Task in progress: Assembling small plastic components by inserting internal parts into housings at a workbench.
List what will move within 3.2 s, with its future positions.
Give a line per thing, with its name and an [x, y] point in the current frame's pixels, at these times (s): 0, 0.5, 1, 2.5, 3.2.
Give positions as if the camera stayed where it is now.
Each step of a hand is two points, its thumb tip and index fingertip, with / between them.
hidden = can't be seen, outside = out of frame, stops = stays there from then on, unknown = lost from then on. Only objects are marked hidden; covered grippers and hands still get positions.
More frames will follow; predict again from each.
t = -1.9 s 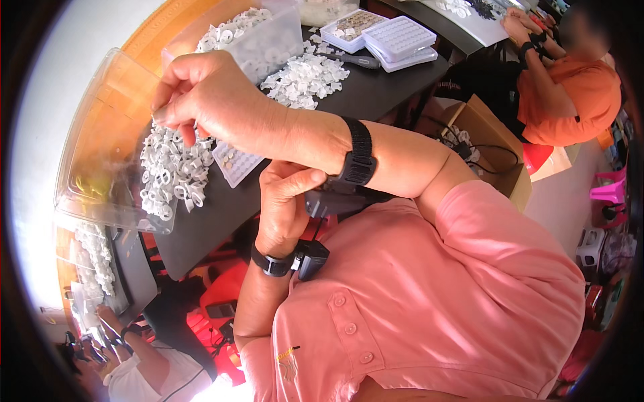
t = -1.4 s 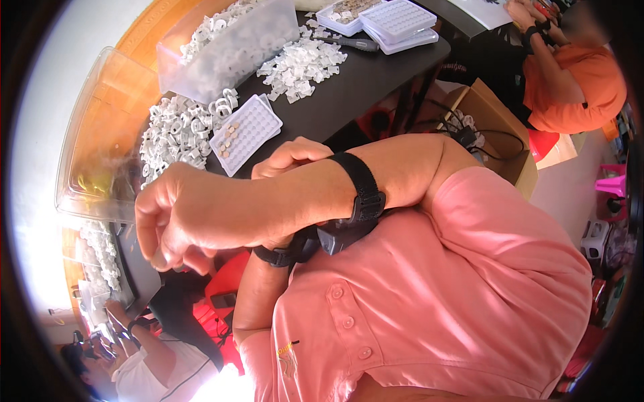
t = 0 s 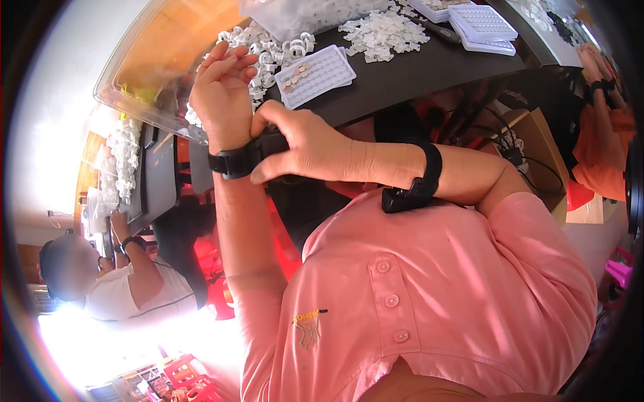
left hand: [225, 62]/[224, 47] [236, 58]/[237, 47] [224, 56]/[231, 38] [265, 102]/[271, 105] [278, 93]/[283, 99]
right hand: [260, 176]/[265, 138] [263, 183]/[266, 152] [258, 211]/[257, 167] [471, 151]/[478, 153] [515, 189]/[515, 188]

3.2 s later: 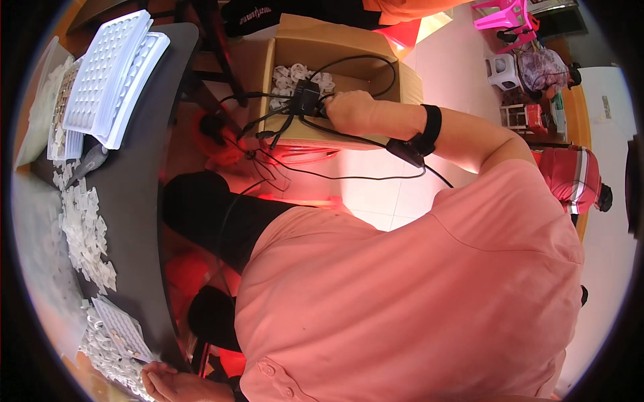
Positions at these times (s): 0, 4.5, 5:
right hand: [337, 118]/[337, 112] [339, 102]/[338, 80] [340, 102]/[339, 79]

